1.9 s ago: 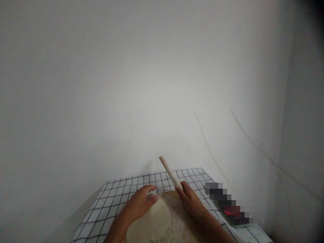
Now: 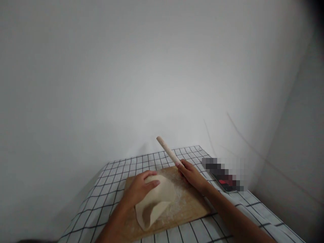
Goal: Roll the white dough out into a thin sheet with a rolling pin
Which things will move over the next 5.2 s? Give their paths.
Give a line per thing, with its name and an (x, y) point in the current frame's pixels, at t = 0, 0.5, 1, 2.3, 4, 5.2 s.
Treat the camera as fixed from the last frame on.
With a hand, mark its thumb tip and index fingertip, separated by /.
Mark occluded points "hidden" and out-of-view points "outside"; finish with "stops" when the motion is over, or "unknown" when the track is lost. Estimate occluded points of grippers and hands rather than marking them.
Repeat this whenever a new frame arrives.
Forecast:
wooden rolling pin: (173, 157) (172, 157) (168, 161) (154, 188) (145, 198) (149, 195)
white dough sheet: (154, 200) (157, 193) (156, 190) stops
left hand: (160, 182)/(157, 174) (147, 180)/(149, 171) (143, 177)/(145, 173) (152, 168)/(154, 165) (138, 180)/(139, 173) unknown
right hand: (176, 163)/(179, 170) (176, 165)/(180, 172) (173, 169)/(177, 174) (160, 196)/(155, 182) (145, 215)/(153, 192) (154, 204)/(156, 188)

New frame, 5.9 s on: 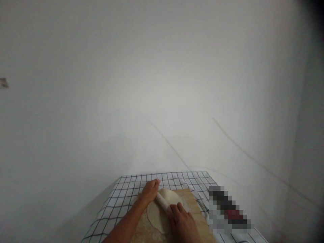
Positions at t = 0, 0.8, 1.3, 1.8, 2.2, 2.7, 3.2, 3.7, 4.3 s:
wooden rolling pin: (164, 204) (164, 208) (161, 210) (167, 207) (169, 207) (162, 212) (162, 204) (168, 196) (169, 202)
left hand: (159, 180)/(161, 184) (162, 183)/(163, 185) (151, 193)/(154, 191) (162, 185)/(163, 183) (164, 182)/(165, 179) (151, 196)/(155, 194) unknown
right hand: (172, 213)/(169, 213) (173, 224)/(168, 211) (170, 223)/(166, 212) (175, 216)/(172, 212) (179, 218)/(173, 209) (170, 223)/(168, 210) (175, 209)/(175, 206) (178, 188)/(177, 188) (179, 195)/(176, 193)

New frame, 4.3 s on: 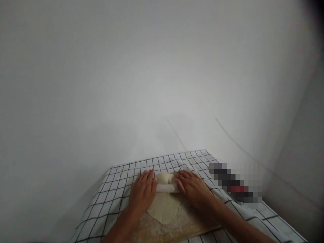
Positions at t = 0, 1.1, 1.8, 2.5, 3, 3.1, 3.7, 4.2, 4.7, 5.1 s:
wooden rolling pin: (166, 188) (167, 186) (165, 202) (166, 185) (166, 190) (166, 194) (163, 207) (166, 185) (169, 189) (168, 204)
left hand: (154, 181)/(155, 171) (154, 178)/(155, 170) (153, 203)/(152, 186) (154, 178)/(158, 172) (155, 181)/(156, 174) (154, 185)/(155, 176) (149, 211)/(154, 198) (151, 183)/(156, 178) (157, 182)/(154, 174) (157, 211)/(158, 191)
right hand: (177, 180)/(173, 178) (177, 177)/(173, 171) (177, 204)/(176, 186) (175, 174)/(174, 168) (177, 183)/(175, 176) (177, 188)/(176, 179) (176, 216)/(173, 194) (169, 168)/(169, 166) (178, 177)/(174, 170) (182, 200)/(180, 186)

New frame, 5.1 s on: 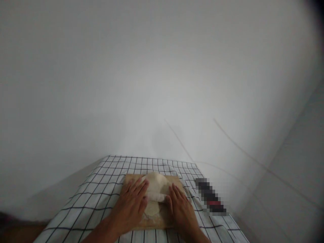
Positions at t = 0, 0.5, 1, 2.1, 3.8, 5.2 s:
wooden rolling pin: (156, 197) (156, 200) (153, 183) (154, 189) (154, 185) (157, 209)
left hand: (146, 199)/(150, 184) (142, 210)/(151, 193) (146, 180)/(147, 173) (148, 194)/(151, 181) (146, 187)/(147, 179) (140, 227)/(151, 205)
right hand: (168, 197)/(168, 187) (165, 207)/(165, 192) (159, 169)/(157, 166) (162, 180)/(163, 171) (159, 169)/(159, 164) (169, 224)/(166, 203)

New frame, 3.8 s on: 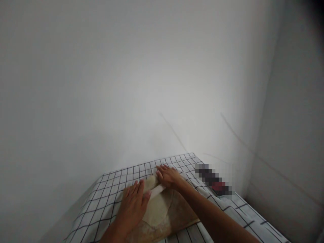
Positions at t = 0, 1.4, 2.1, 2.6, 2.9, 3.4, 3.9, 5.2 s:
wooden rolling pin: (156, 191) (162, 219) (157, 193) (161, 208) (164, 224) (157, 210) (161, 202) (161, 217)
white dough sheet: (154, 201) (154, 201) (154, 188) (157, 195) (156, 200) stops
left hand: (148, 197)/(147, 187) outside/(153, 218) (144, 194)/(148, 187) (153, 230)/(151, 201) outside/(152, 230) (137, 219)/(143, 206) (149, 200)/(145, 187) (158, 234)/(153, 203)
right hand: (157, 172)/(156, 167) (178, 229)/(170, 207) (162, 177)/(162, 171) (174, 205)/(171, 190) (184, 226)/(175, 214) (178, 211)/(173, 204) (173, 189)/(170, 186) (175, 206)/(172, 193)

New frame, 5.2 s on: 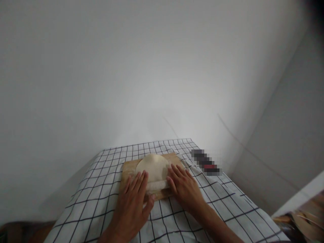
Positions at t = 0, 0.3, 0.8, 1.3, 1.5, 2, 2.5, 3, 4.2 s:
wooden rolling pin: (156, 185) (159, 193) (174, 184) (180, 183) (182, 188) (182, 200) (179, 184) (179, 196) (168, 191)
left hand: (153, 196)/(150, 174) (150, 213)/(150, 189) (166, 166)/(168, 169) (176, 163)/(178, 160) (177, 166)/(177, 161) (154, 171)/(164, 165) (184, 154)/(183, 154) (174, 178)/(172, 166) (171, 166)/(174, 164)
right hand: (169, 178)/(167, 168) (173, 196)/(169, 190) (185, 186)/(191, 189) (185, 182)/(200, 200) (185, 188)/(199, 204) (189, 209)/(196, 212) (188, 190)/(192, 202) (187, 205)/(193, 208) (174, 200)/(178, 209)

